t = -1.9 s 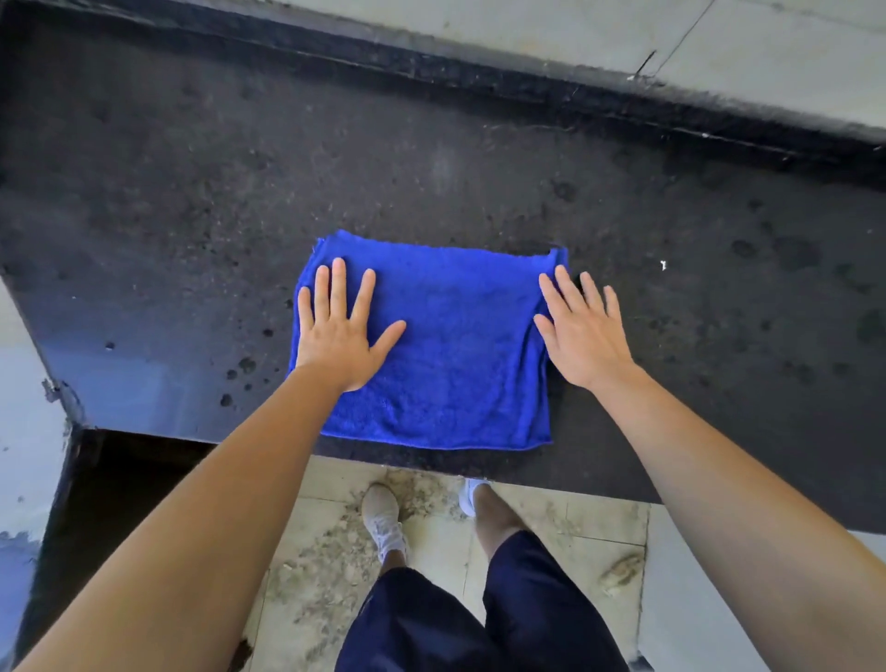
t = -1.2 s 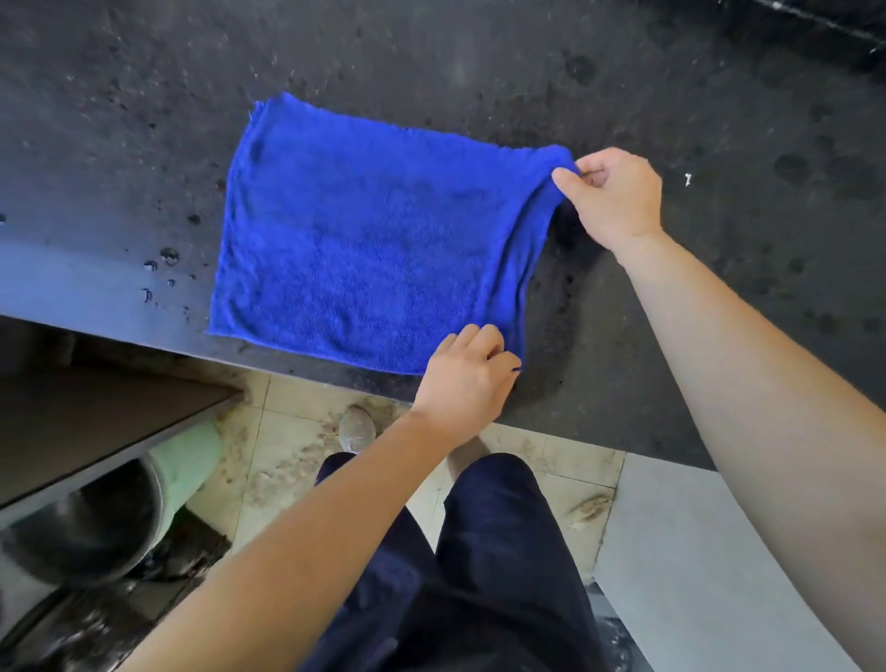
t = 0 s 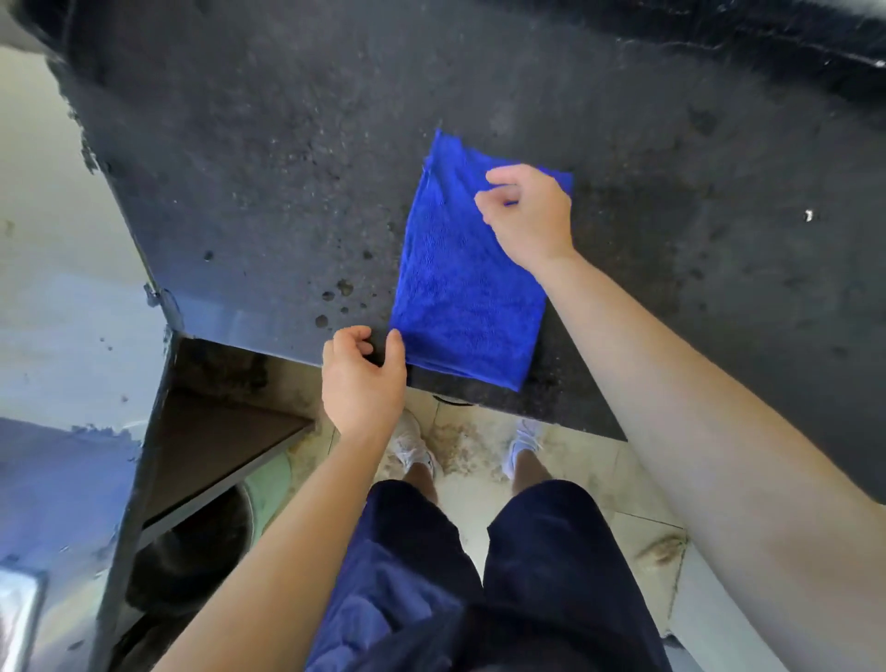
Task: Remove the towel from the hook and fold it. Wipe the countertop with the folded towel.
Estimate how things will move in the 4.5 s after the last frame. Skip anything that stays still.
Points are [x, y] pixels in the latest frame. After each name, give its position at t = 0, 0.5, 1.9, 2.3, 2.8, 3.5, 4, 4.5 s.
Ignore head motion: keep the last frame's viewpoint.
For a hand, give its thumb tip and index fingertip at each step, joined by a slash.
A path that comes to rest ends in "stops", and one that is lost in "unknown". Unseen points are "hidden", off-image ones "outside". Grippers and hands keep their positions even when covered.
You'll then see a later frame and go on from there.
blue towel: [471, 270] [477, 267] [484, 234] [481, 240] [478, 276] [432, 262] [506, 274] [473, 249]
left hand: [390, 331]/[370, 333] [397, 331]/[390, 335] [443, 233]/[444, 197] [454, 269]/[448, 214] [445, 311]/[432, 262] [335, 297]/[329, 254] [327, 303]/[328, 266] [337, 302]/[328, 262]
right hand: [488, 199]/[486, 186] [499, 361]/[513, 376] [550, 216]/[563, 193] [522, 266]/[538, 291] [515, 289]/[519, 288] [407, 271]/[418, 244] [472, 287]/[499, 242] [431, 263]/[460, 219]

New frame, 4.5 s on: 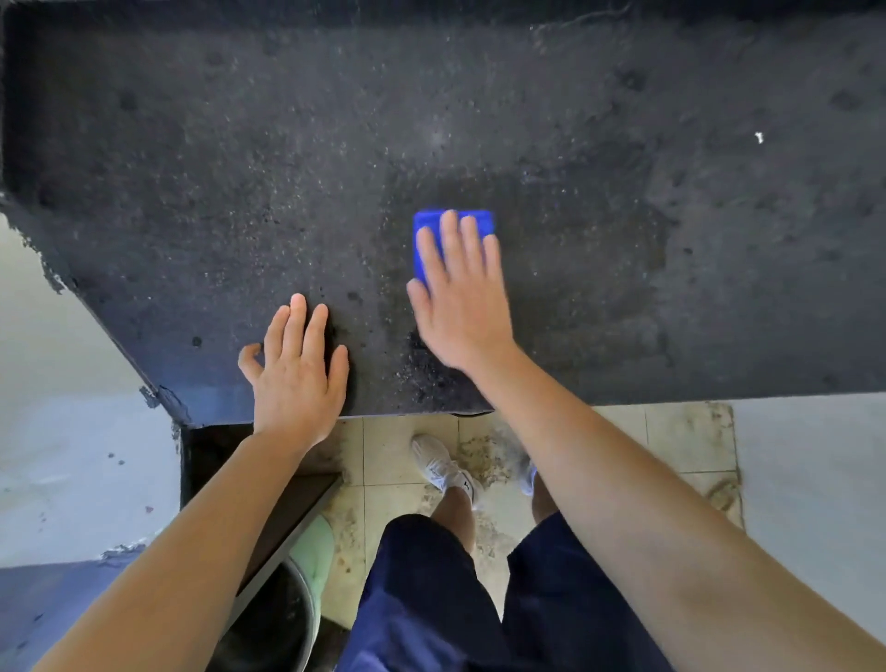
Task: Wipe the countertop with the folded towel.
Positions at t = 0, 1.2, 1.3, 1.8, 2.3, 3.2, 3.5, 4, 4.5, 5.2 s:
blue towel: [454, 259] outside outside outside outside outside outside outside outside outside
left hand: [337, 348]/[317, 312] [830, 261]/[763, 215] [832, 263]/[766, 213] [810, 258]/[762, 213] [805, 259]/[761, 212] outside outside outside/[881, 96] outside/[870, 101] outside/[870, 99]
right hand: [418, 284]/[434, 234] outside outside outside outside outside outside outside outside outside

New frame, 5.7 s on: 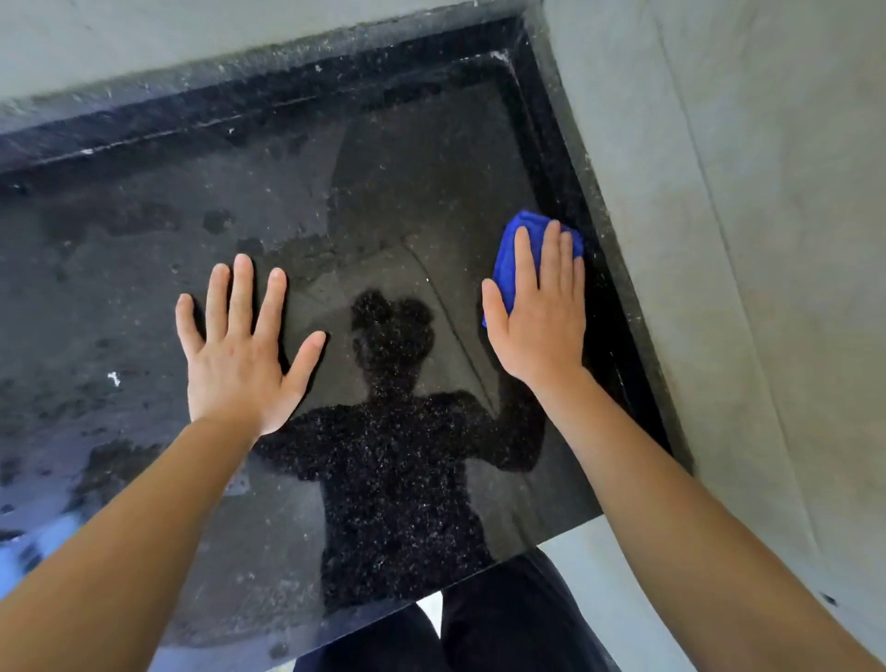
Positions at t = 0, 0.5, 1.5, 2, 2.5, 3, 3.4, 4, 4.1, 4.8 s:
blue towel: [534, 267] [372, 158] [443, 216] [66, 267] [368, 133] [318, 367] [115, 485] [104, 347] [23, 428] [238, 160]
left hand: [315, 329]/[268, 274] [308, 328]/[267, 273] [222, 324]/[219, 277] outside [48, 394]/outside [52, 403]/outside outside outside outside outside
right hand: [491, 282]/[528, 234] [338, 186]/[360, 125] [399, 235]/[448, 182] [63, 316]/[54, 245] [305, 148]/[368, 105] [319, 414]/[301, 358] [139, 534]/[89, 496] [89, 395]/[88, 335] [34, 482]/[5, 431] [201, 188]/[240, 133]

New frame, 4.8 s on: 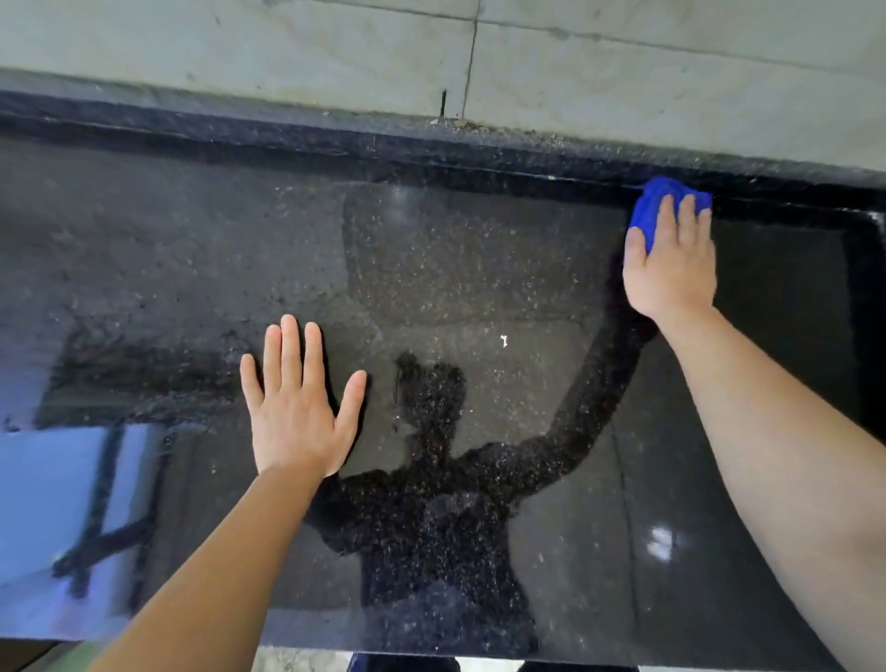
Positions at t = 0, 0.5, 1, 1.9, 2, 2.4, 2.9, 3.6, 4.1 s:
blue towel: [669, 222] [398, 213] [522, 227] [381, 399] [358, 482] [635, 579] [349, 464] [60, 491] [369, 369]
left hand: [355, 370]/[305, 326] [357, 372]/[307, 326] [361, 372]/[305, 322] [241, 490]/[203, 442] [226, 494]/[190, 445] [237, 523]/[202, 465] [179, 539]/[183, 477] outside [13, 500]/outside
right hand: [634, 231]/[670, 203] [392, 242]/[390, 197] [492, 259]/[511, 216] [365, 462]/[369, 403] [345, 555]/[340, 492] [588, 600]/[634, 558] [336, 531]/[339, 470] [29, 575]/[19, 514] [330, 403]/[364, 355]

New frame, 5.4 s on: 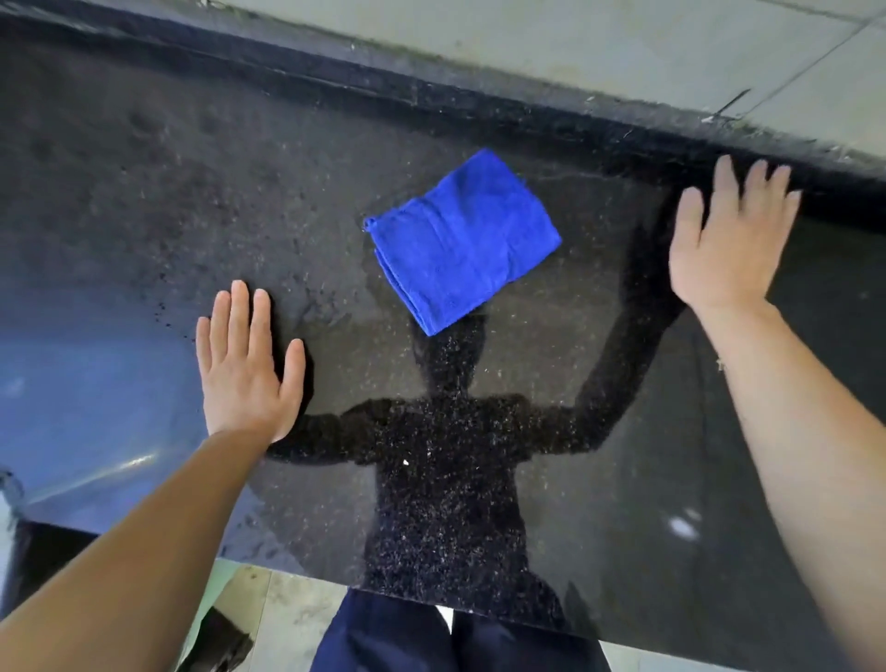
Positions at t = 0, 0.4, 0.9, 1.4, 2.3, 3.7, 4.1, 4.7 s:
blue towel: [464, 241] [456, 239] [412, 264] [484, 236] [549, 235] [377, 307] [286, 181] [297, 134]
left hand: [289, 342]/[250, 295] [290, 341]/[251, 295] [294, 342]/[253, 296] [297, 344]/[255, 296] [301, 342]/[257, 294] [161, 299]/[112, 252] [131, 256]/[99, 203] [135, 253]/[105, 203]
right hand: [696, 193]/[728, 169] [498, 209]/[533, 209] [383, 252]/[410, 237] [468, 237]/[492, 191] [498, 224]/[541, 187] [376, 334]/[356, 293] [239, 188]/[256, 142] [236, 102]/[292, 78]

